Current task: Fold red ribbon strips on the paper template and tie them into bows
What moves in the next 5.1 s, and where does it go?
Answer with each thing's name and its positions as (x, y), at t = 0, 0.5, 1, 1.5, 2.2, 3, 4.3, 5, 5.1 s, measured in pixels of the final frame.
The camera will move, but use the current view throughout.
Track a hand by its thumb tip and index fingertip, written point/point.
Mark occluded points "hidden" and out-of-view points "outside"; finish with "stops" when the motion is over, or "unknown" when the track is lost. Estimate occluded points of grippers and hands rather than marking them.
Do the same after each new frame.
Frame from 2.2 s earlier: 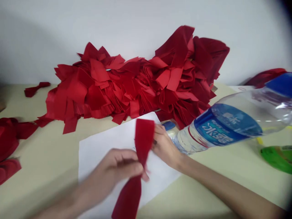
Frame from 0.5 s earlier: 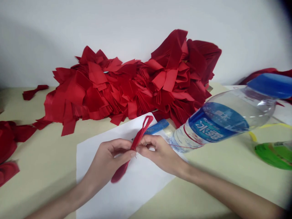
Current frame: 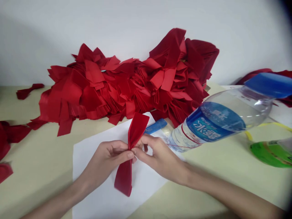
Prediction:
red ribbon bow: (130, 151) (131, 149) (130, 151) (125, 161) (124, 165) (88, 175) (133, 150) (132, 169) (134, 170)
white paper template: (121, 167) (121, 167) (121, 167) (121, 167) (121, 167) (110, 164) stops
blue utility knife: (151, 129) (151, 129) (151, 129) (151, 129) (151, 129) (142, 136) (140, 137) stops
left hand: (135, 152)/(134, 160) (132, 146)/(138, 162) (135, 148)/(139, 164) (128, 165)/(125, 176) (127, 168)/(123, 177) (84, 181)/(85, 189) (107, 148)/(111, 142) (130, 174)/(132, 170) (131, 178)/(132, 173)
right hand: (135, 149)/(136, 157) (135, 145)/(139, 154) (135, 149)/(143, 150) (140, 143)/(141, 139) (136, 159)/(137, 153) (166, 139)/(162, 138) (154, 141)/(156, 142) (144, 164)/(139, 162) (145, 164)/(139, 163)

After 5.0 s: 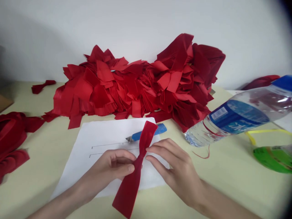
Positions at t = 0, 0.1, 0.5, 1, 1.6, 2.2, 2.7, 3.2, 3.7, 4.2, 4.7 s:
red ribbon bow: (139, 162) (141, 162) (140, 168) (139, 166) (140, 169) (137, 161) (143, 144) (142, 140) (131, 148) (127, 152) (127, 152)
left hand: (136, 166)/(137, 163) (138, 169)/(138, 166) (140, 176)/(136, 171) (137, 170)/(135, 169) (141, 175)/(137, 171) (135, 164)/(136, 164) (121, 145)/(122, 142) (112, 139)/(113, 135) (106, 143)/(105, 134) (97, 144)/(97, 142) (86, 131)/(88, 130)
right hand: (150, 157)/(146, 155) (151, 157)/(146, 156) (149, 162)/(146, 167) (151, 163)/(149, 170) (142, 163)/(143, 167) (145, 162)/(143, 155) (159, 136)/(157, 134) (162, 135)/(163, 138) (153, 141)/(150, 143) (162, 131)/(159, 138) (144, 139)/(130, 136)

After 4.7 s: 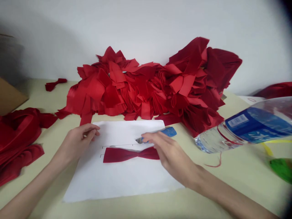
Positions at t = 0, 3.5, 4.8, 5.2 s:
red ribbon strip: hidden (137, 167) (152, 141) (193, 143)
red ribbon strip: hidden (128, 155) (116, 130) (124, 136)
right hand: (157, 142)/(143, 139) (192, 206)/(182, 174) (210, 134)/(201, 125) unknown

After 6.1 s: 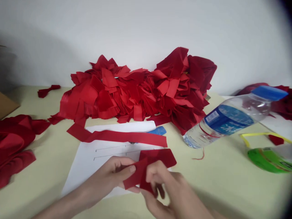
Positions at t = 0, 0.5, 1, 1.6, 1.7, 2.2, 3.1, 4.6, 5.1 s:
red ribbon strip: (148, 167) (145, 185) (143, 159) (144, 150) (144, 148) (145, 147) (147, 145) (133, 167) (111, 165)
left hand: (138, 164)/(141, 179) (134, 195)/(142, 188) (117, 149)/(119, 149) (116, 143)/(102, 152) (117, 145)/(102, 154) (117, 144)/(115, 141) (116, 143)/(114, 144) (126, 166)/(125, 172) unknown
right hand: (149, 192)/(154, 184) (149, 213)/(138, 172) (170, 157)/(163, 151) (173, 146)/(174, 146) (174, 144)/(173, 141) (172, 143)/(171, 140) (177, 140)/(176, 139) (131, 162)/(125, 168) (184, 140)/(182, 143)

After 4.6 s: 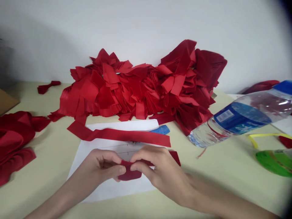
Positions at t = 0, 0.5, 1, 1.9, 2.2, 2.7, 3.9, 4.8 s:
red ribbon strip: (135, 169) (111, 167) (126, 164) (135, 162) (129, 165) (125, 165) (124, 162) (125, 162)
right hand: (133, 163)/(127, 170) (193, 142)/(189, 145) (184, 152)/(183, 156) (146, 158)/(144, 160) (136, 157)/(133, 160) (129, 159)/(126, 158) (132, 168)/(126, 171) (135, 170)/(127, 170)

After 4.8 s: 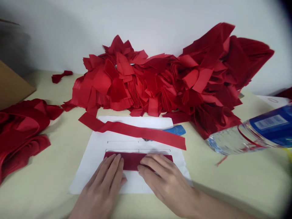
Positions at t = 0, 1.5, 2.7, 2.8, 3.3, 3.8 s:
left hand: (123, 182)/(124, 161) (135, 189)/(136, 163) (138, 190)/(134, 160) (138, 190)/(134, 160) (137, 189)/(139, 165) (135, 188)/(136, 164)
right hand: (147, 172)/(139, 170) (176, 172)/(172, 169) (142, 165)/(140, 162) (142, 165)/(139, 162) (145, 167)/(142, 165) (149, 165)/(145, 161)

